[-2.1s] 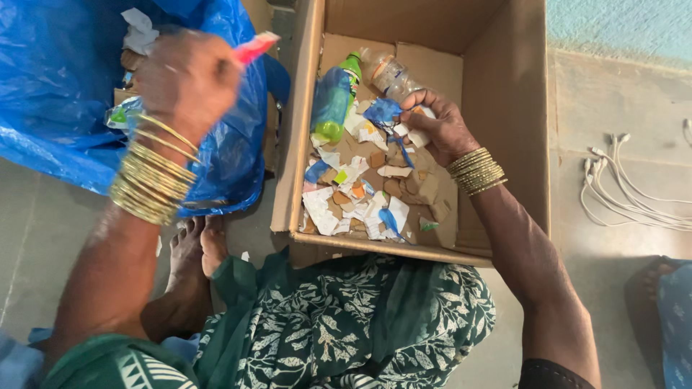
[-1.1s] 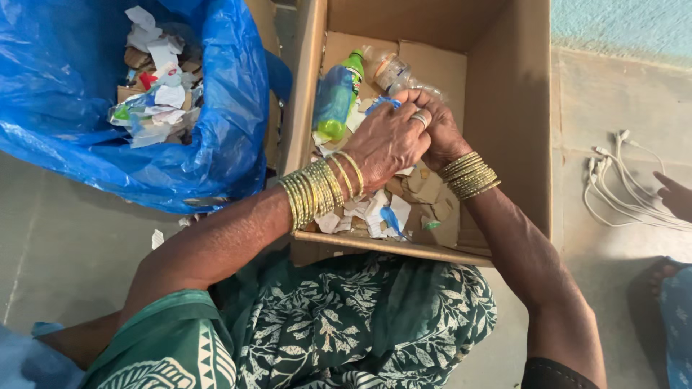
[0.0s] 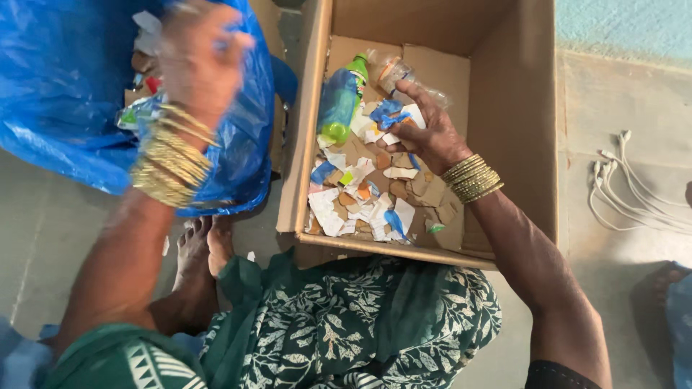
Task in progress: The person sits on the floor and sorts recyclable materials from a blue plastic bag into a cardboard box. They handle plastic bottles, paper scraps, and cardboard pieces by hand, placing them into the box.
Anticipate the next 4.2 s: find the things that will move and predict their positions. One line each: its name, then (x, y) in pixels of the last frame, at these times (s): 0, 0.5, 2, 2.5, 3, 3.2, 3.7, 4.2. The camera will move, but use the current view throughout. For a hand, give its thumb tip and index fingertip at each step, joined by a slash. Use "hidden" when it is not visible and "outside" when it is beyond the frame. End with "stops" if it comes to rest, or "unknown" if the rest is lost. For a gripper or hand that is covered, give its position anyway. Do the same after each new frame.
crumpled blue plastic scrap: (387, 113) hidden (404, 110) (408, 110) (393, 111) (391, 111) (385, 110) (401, 111)
light blue carton scrap: hidden hidden hidden (416, 127) (361, 92) (286, 45) (150, 48) (150, 48)
left hand: (243, 36)/(234, 21) (407, 112)/(398, 112) (393, 145)/(392, 133) (409, 127)/(403, 125) (348, 89)/(351, 92) (271, 42)/(277, 53) (299, 84)/(292, 69) (378, 123)/(384, 116)
right hand: (393, 129)/(396, 85) (387, 139)/(387, 95) (420, 100)/(389, 104) (427, 96)/(388, 107) (429, 91)/(383, 104) (430, 92)/(385, 109) (432, 90)/(384, 107) (436, 85)/(380, 105)

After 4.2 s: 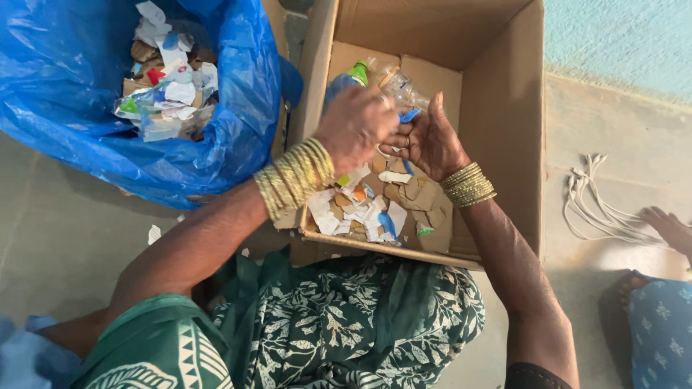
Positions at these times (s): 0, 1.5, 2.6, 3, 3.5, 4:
crumpled blue plastic scrap: (409, 115) (388, 111) stops
long white paper piece: (323, 211) (323, 211) (376, 194) (397, 187) (399, 153) (342, 106)
orange-yellow carton scrap: hidden hidden (360, 205) (372, 158) (405, 107) (420, 100)
left hand: (385, 125)/(392, 118) (349, 136)/(350, 111) (354, 129)/(353, 112) (356, 128)/(352, 118) (392, 173)/(365, 161) (331, 126)/(318, 122)
right hand: (442, 91)/(386, 107) (362, 224)/(346, 174) (352, 211)/(345, 200) (385, 158)/(396, 139) (412, 117)/(413, 106) (427, 110)/(428, 106)

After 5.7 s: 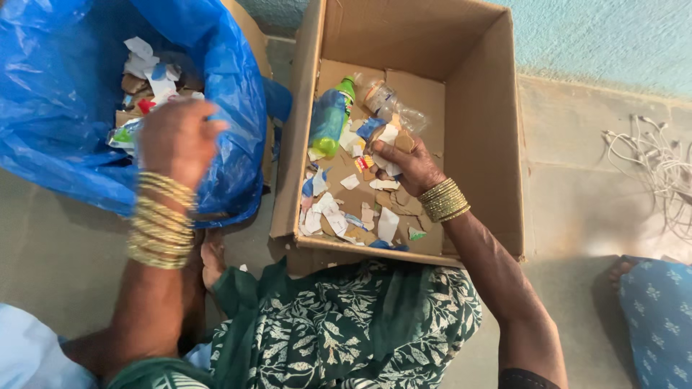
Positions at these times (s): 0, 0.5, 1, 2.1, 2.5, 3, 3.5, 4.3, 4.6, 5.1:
small brown cardboard scrap: (403, 142) (404, 149) (276, 73) hidden hidden hidden hidden hidden hidden hidden
rounded tan cardboard scrap: hidden hidden hidden (375, 130) (335, 102) (158, 133) stops
torn white paper scrap: hidden hidden hidden hidden hidden (379, 139) (374, 136) (349, 137) (364, 141) (244, 138)
left hand: (225, 121)/(213, 109) (404, 144)/(403, 142) (261, 67)/(274, 67) (368, 116)/(365, 118) (323, 91)/(322, 89) (307, 94)/(297, 92) (367, 128)/(358, 127) (346, 120)/(339, 118) (364, 126)/(357, 126) (191, 105)/(177, 100)

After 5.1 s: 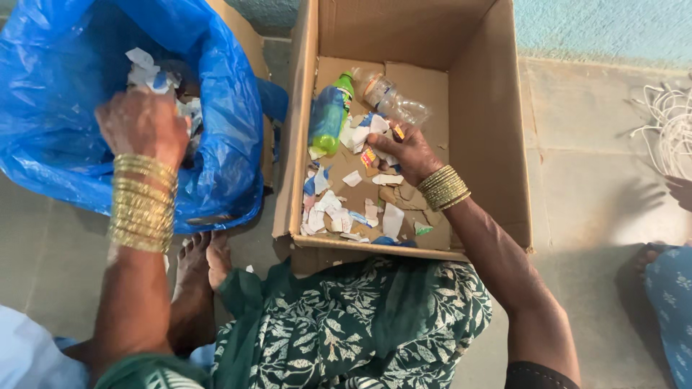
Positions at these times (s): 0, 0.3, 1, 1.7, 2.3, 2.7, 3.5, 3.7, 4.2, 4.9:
torn white paper scrap: (239, 141) (169, 143) stops
white paper scrap: hidden (372, 131) (359, 140) (303, 109) (124, 144) stops
red and yellow printed carton strip: (371, 158) (359, 164) (367, 160) (368, 154) (360, 144) (334, 119) (122, 159) stops
left hand: (187, 112)/(173, 108) (323, 125)/(310, 112) (174, 120)/(162, 111) (297, 116)/(289, 115) (342, 152)/(334, 128) (312, 123)/(313, 120) (357, 153)/(363, 146) (385, 165)/(389, 158) (381, 149)/(380, 147) (209, 96)/(207, 106)
right hand: (372, 138)/(369, 131) (365, 144)/(364, 140) (366, 142)/(365, 141) (372, 138)/(369, 132) (379, 126)/(370, 121) (379, 128)/(369, 126) (418, 102)/(363, 121) (419, 102)/(363, 119) (411, 108)/(366, 124) (402, 105)/(364, 123)

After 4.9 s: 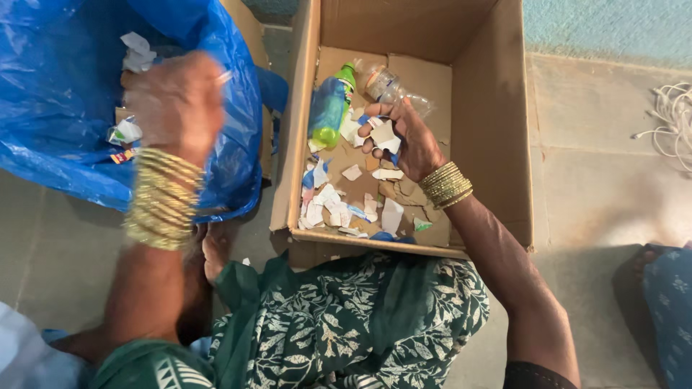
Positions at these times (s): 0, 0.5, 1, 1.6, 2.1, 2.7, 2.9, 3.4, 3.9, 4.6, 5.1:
orange and white scrap: hidden hidden hidden (157, 20) (174, 77) stops
narrow white paper scrap: hidden hidden hidden hidden (374, 127) (370, 134) (367, 140) (319, 88) hidden hidden hidden
left hand: (212, 80)/(209, 91) (372, 165)/(375, 160) (364, 155)/(382, 137) (213, 79)/(179, 26) (359, 147)/(350, 136) (229, 73)/(210, 55) (340, 131)/(342, 108) (301, 96)/(301, 100) (328, 127)/(305, 74) (326, 133)/(317, 90) (329, 133)/(320, 94)
right hand: (410, 95)/(370, 113) (408, 97)/(366, 115) (403, 95)/(370, 123) (371, 133)/(363, 121) (367, 137)/(364, 114) (405, 101)/(360, 115) (408, 100)/(357, 113) (406, 106)/(365, 122) (396, 191)/(390, 165) (419, 173)/(425, 155) (411, 204)/(415, 165)

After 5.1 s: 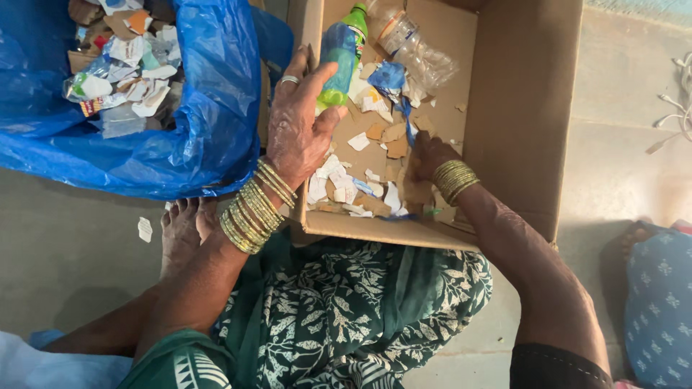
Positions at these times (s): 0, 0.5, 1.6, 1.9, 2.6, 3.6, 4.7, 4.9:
large torn cardboard piece: (417, 186) (407, 163) (372, 174) (367, 178) (370, 112) (357, 140) outside (161, 7)
left hand: (338, 111)/(330, 63) (341, 111)/(331, 68) (343, 116)/(340, 82) (343, 117)/(341, 83) (351, 130)/(341, 109) (340, 127)/(338, 125) (340, 122)/(338, 100) (340, 121)/(336, 99)
right hand: (413, 181)/(420, 137) (410, 170)/(420, 156) (380, 178)/(388, 160) (377, 181)/(388, 166) (384, 112)/(381, 96) (383, 117)/(368, 111) outside (189, 1)/outside

